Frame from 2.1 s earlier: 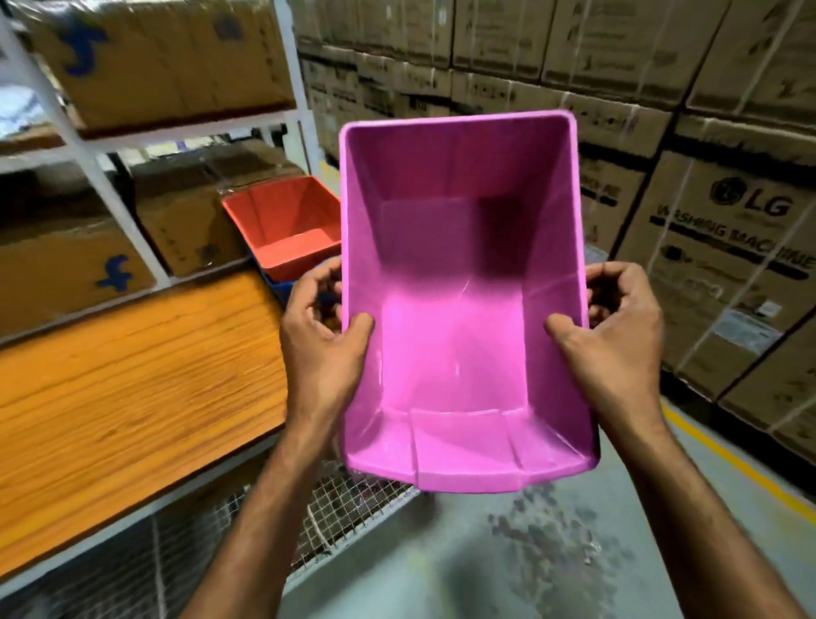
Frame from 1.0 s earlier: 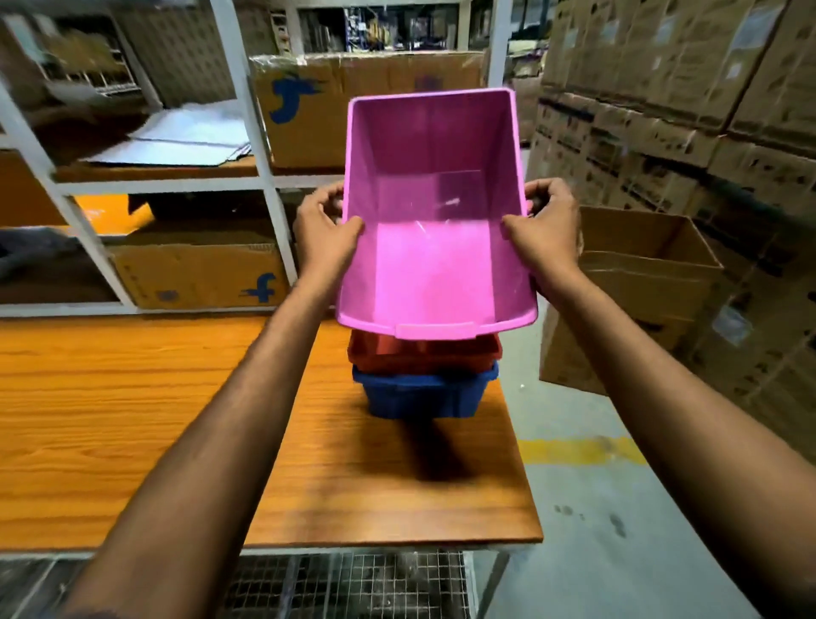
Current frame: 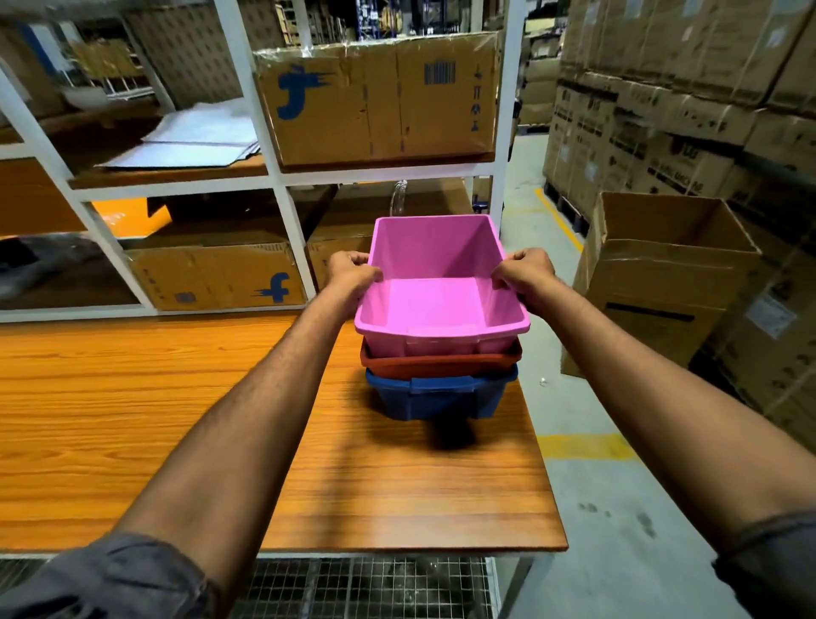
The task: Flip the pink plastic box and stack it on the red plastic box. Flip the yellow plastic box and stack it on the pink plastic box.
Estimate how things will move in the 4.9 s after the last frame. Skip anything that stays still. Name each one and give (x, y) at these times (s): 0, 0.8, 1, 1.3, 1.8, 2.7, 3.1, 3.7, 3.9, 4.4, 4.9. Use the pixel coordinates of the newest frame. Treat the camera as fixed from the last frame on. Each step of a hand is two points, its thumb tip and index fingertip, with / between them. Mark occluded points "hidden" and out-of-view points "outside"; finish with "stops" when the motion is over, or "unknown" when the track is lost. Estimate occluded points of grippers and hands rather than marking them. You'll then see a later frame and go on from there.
left hand: (376, 283)/(376, 267) (366, 276)/(353, 249) (341, 317)/(327, 287) (269, 463)/(254, 428) outside outside outside outside outside outside outside
right hand: (498, 287)/(494, 277) (476, 272)/(475, 248) (424, 332)/(413, 306) (350, 472)/(335, 444) outside outside outside outside outside outside outside

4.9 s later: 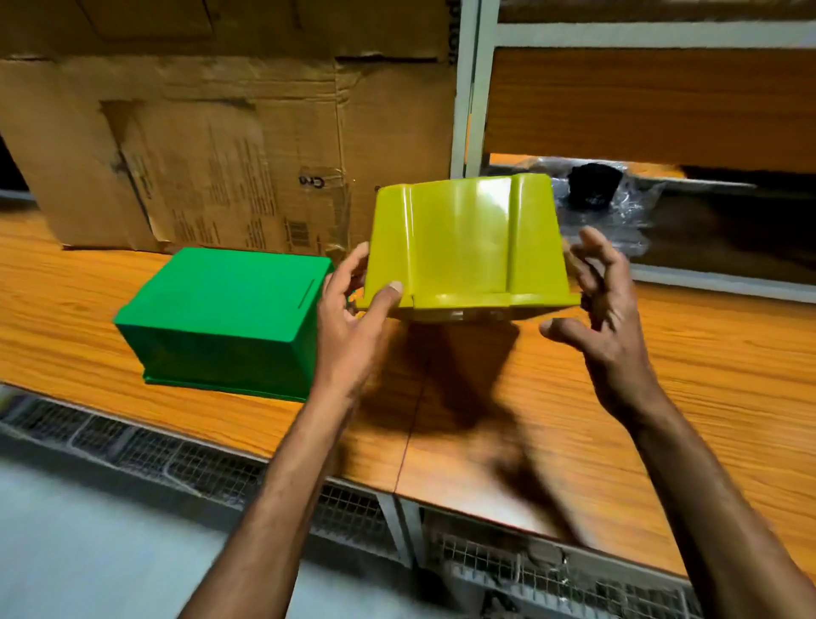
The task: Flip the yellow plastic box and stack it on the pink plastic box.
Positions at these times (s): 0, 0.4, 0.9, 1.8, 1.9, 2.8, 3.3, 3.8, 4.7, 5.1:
yellow plastic box: (467, 249) (493, 315) (489, 294) (514, 321) (525, 328) (648, 414) outside hidden hidden hidden
left hand: (397, 281)/(369, 241) (419, 269)/(398, 228) (411, 300)/(406, 279) (424, 314)/(418, 285) (432, 312)/(425, 277) (555, 379)/(563, 332) outside unknown
right hand: (541, 323)/(575, 236) (582, 285)/(603, 226) (569, 338)/(592, 295) (611, 354)/(620, 296) (619, 359)/(636, 304) (804, 500)/outside outside unknown

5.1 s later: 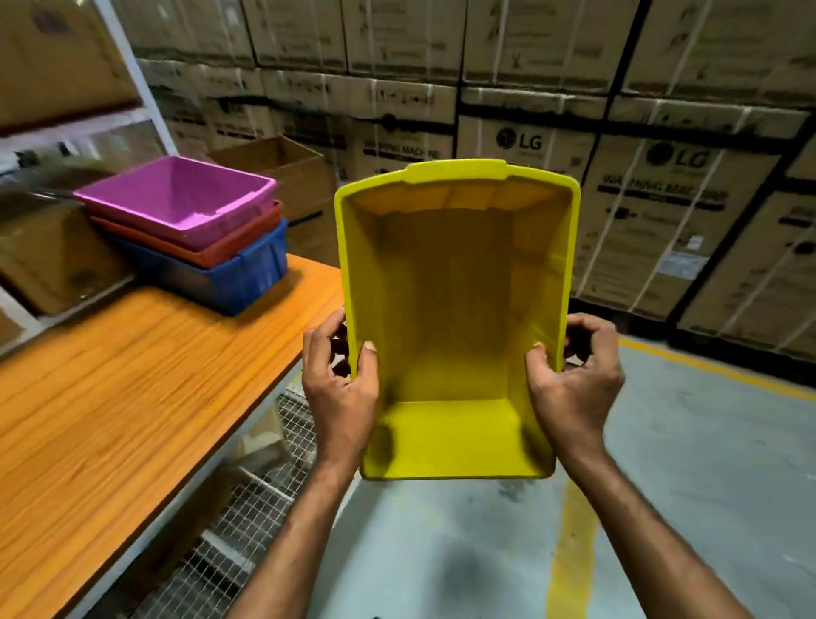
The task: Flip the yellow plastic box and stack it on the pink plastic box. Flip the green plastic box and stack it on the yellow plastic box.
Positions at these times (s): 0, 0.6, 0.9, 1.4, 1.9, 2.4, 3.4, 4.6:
yellow plastic box: (456, 322) (293, 124) (215, 58) (159, 72) (170, 147) (187, 174) (207, 151) hidden
left hand: (371, 343)/(352, 307) (216, 154)/(177, 115) (138, 93)/(92, 51) (94, 98)/(50, 58) (108, 154)/(89, 141) (126, 182)/(109, 181) (155, 149)/(125, 135) outside
right hand: (543, 345)/(562, 324) (365, 123)/(371, 98) (292, 73)/(295, 47) (218, 77)/(218, 58) (211, 130)/(207, 118) (221, 150)/(224, 140) (224, 124)/(211, 109) outside

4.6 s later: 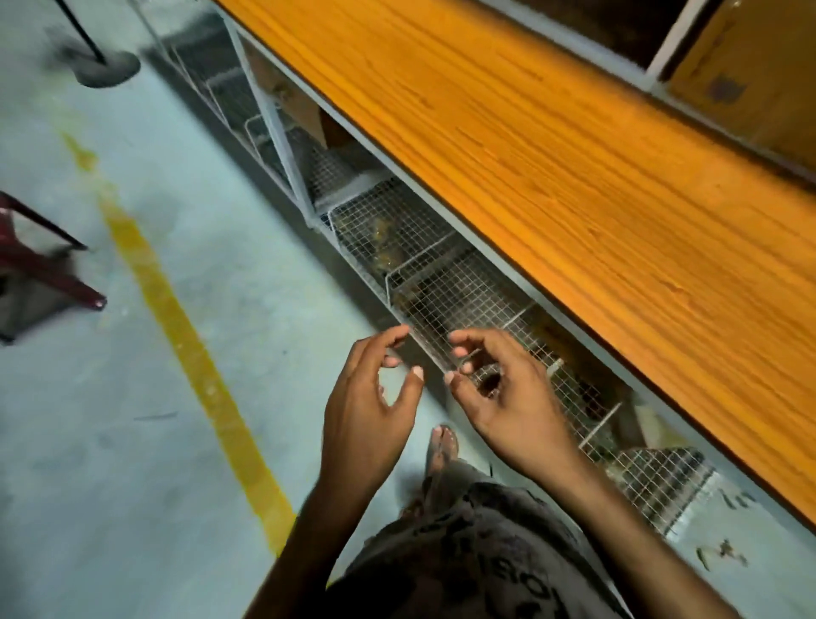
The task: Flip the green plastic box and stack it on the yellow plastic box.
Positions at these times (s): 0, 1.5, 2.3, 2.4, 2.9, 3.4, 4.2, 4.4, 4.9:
left hand: (415, 370)/(408, 329) outside outside outside outside outside outside outside outside
right hand: (452, 375)/(449, 340) outside outside outside outside outside outside outside outside

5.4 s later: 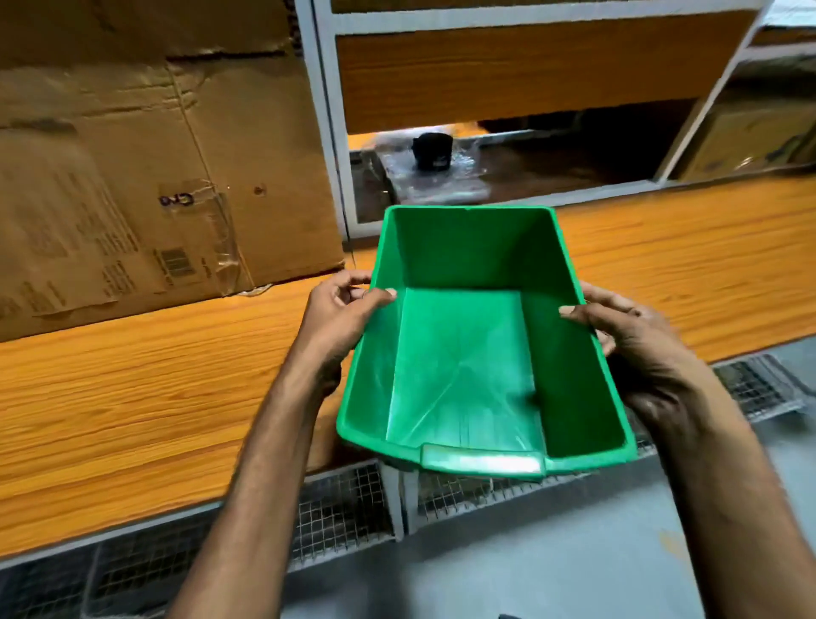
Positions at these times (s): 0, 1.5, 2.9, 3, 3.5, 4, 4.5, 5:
green plastic box: (478, 345) outside outside outside outside outside outside outside
left hand: (387, 295)/(386, 280) outside outside outside outside outside outside outside
right hand: (558, 316)/(558, 286) outside outside outside outside outside outside outside

